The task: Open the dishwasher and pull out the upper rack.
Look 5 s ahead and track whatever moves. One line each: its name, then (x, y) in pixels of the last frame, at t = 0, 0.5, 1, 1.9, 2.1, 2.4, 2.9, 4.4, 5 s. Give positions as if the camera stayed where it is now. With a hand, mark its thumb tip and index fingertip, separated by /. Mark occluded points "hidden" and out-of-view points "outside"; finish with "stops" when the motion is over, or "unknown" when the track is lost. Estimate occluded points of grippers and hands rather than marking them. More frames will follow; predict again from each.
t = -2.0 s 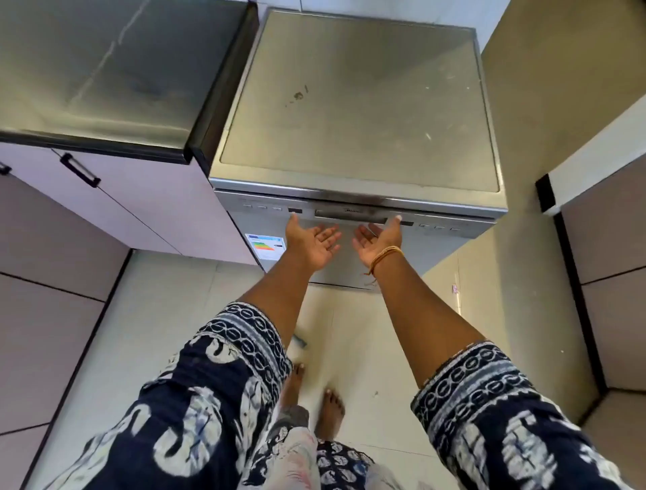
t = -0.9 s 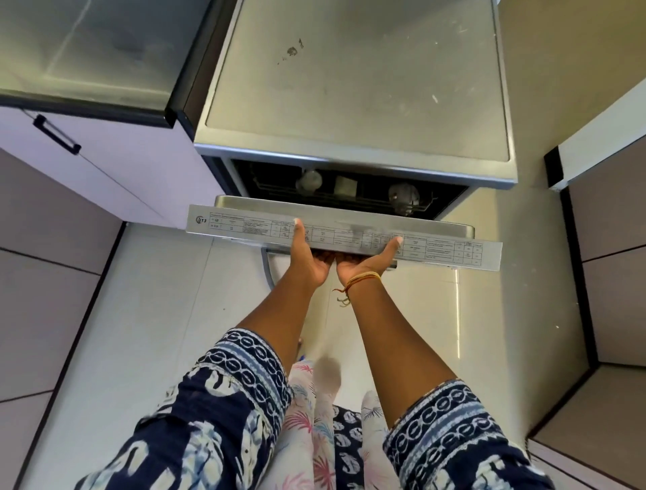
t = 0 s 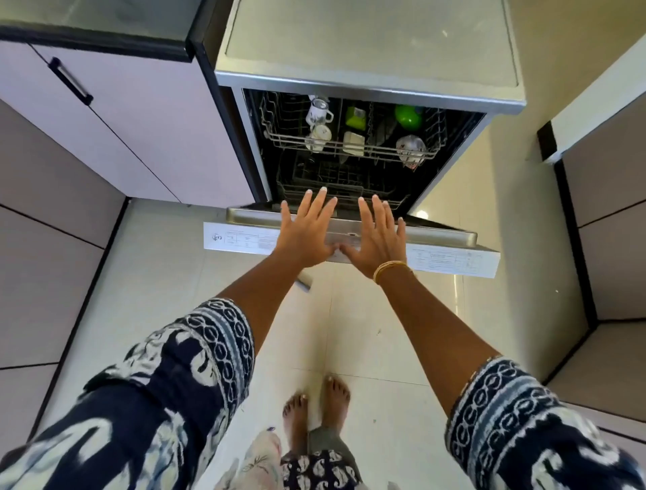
steel dishwasher door: (348, 224) (344, 237) (337, 276) (333, 291) (333, 291) stops
upper wire dishwasher rack: (353, 126) (353, 126) (353, 126) (353, 126) (353, 126) (353, 126) (353, 126) (354, 146) (345, 141)
left hand: (340, 244)/(330, 200) (328, 276)/(321, 238) (311, 341)/(313, 309) (306, 388)/(307, 360) (307, 386)/(307, 359) (310, 395)/(306, 365) (291, 397)/(281, 357) (277, 154)/(289, 130) (280, 160)/(288, 163)
right hand: (340, 242)/(365, 202) (335, 275)/(357, 242) (324, 344)/(342, 315) (325, 378)/(329, 358) (322, 378)/(329, 358) (317, 381)/(328, 357) (298, 383)/(312, 345) (307, 134)/(318, 148) (315, 154)/(322, 170)

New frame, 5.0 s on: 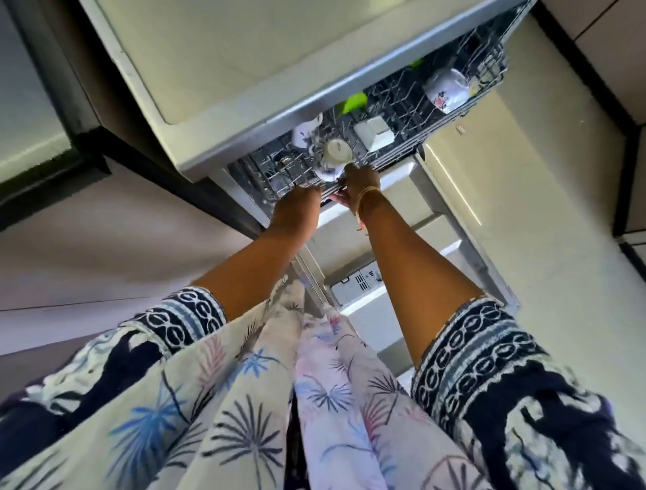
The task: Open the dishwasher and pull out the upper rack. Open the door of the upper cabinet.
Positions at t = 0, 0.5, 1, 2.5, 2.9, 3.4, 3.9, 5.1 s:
upper wire dishwasher rack: (363, 119) (386, 154) (391, 150) (379, 160) stops
left hand: (303, 203)/(310, 197) (358, 293)/(363, 280) (367, 299)/(370, 283) outside unknown
right hand: (338, 163)/(349, 173) (396, 255)/(402, 255) (397, 263)/(403, 257) outside unknown

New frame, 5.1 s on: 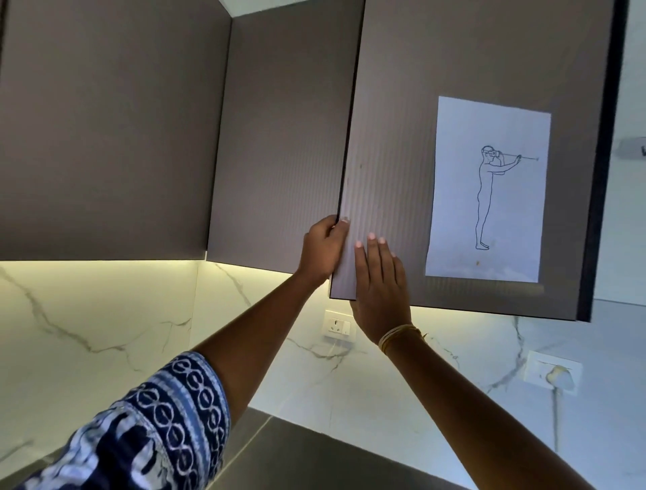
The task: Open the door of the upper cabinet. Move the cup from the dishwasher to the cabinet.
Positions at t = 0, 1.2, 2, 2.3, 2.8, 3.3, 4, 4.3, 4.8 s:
brown cabinet door with drawing: (474, 152) outside outside outside outside stops
left hand: (343, 219)/(351, 228) outside unknown
right hand: (346, 293)/(361, 248) outside outside unknown

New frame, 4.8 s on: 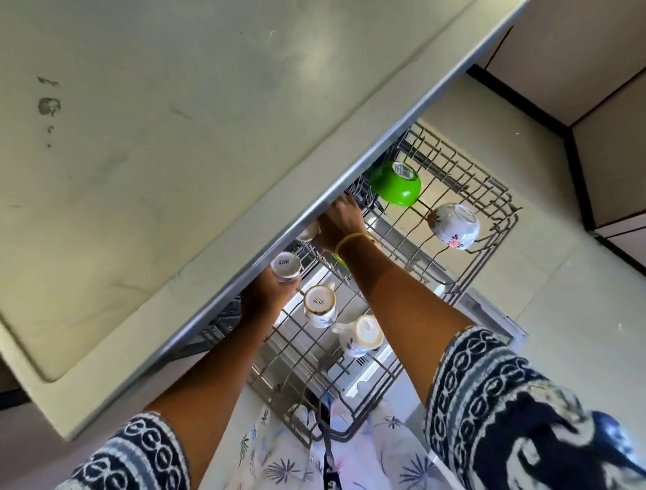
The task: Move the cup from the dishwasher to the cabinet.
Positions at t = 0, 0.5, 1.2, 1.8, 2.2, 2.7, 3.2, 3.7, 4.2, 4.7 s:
small white cup with orange print: (286, 270) (285, 289) outside hidden hidden hidden hidden hidden hidden hidden
black and white patterned mug: (313, 228) (352, 232) hidden hidden hidden hidden hidden hidden hidden hidden
left hand: (300, 277)/(281, 270) (308, 301)/(284, 275) outside unknown
right hand: (312, 241)/(313, 207) (327, 260)/(360, 210) unknown

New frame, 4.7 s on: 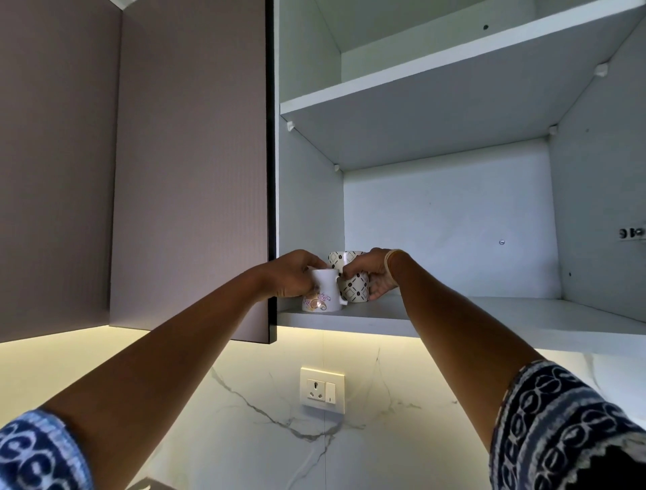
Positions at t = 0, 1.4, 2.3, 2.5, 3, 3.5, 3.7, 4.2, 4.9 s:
black and white patterned mug: (350, 277) (339, 268) stops
left hand: (309, 289)/(329, 282) (324, 305)/(309, 270) unknown
right hand: (346, 282)/(349, 276) (381, 302)/(402, 290) unknown

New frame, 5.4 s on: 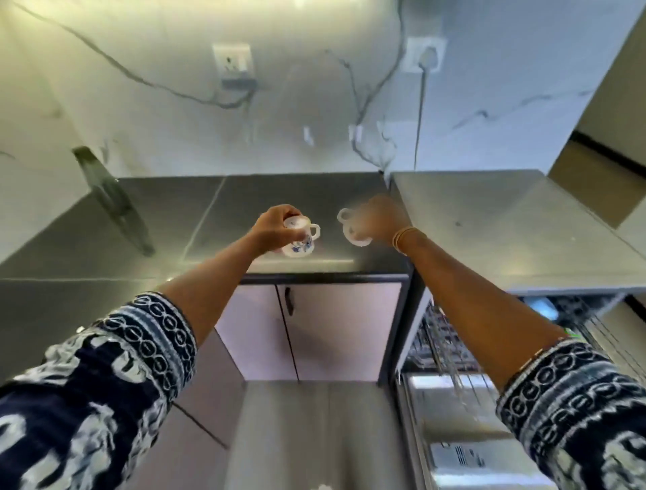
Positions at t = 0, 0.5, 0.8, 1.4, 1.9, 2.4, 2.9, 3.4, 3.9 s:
white cup with blue flowers: (298, 236) (235, 23) outside outside outside outside outside outside outside
white cup with blue flowers: (356, 226) outside outside outside outside outside outside outside outside
left hand: (309, 237)/(303, 221) (241, 10)/outside outside outside outside outside outside outside outside
right hand: (353, 232)/(365, 214) outside outside outside outside outside outside outside outside

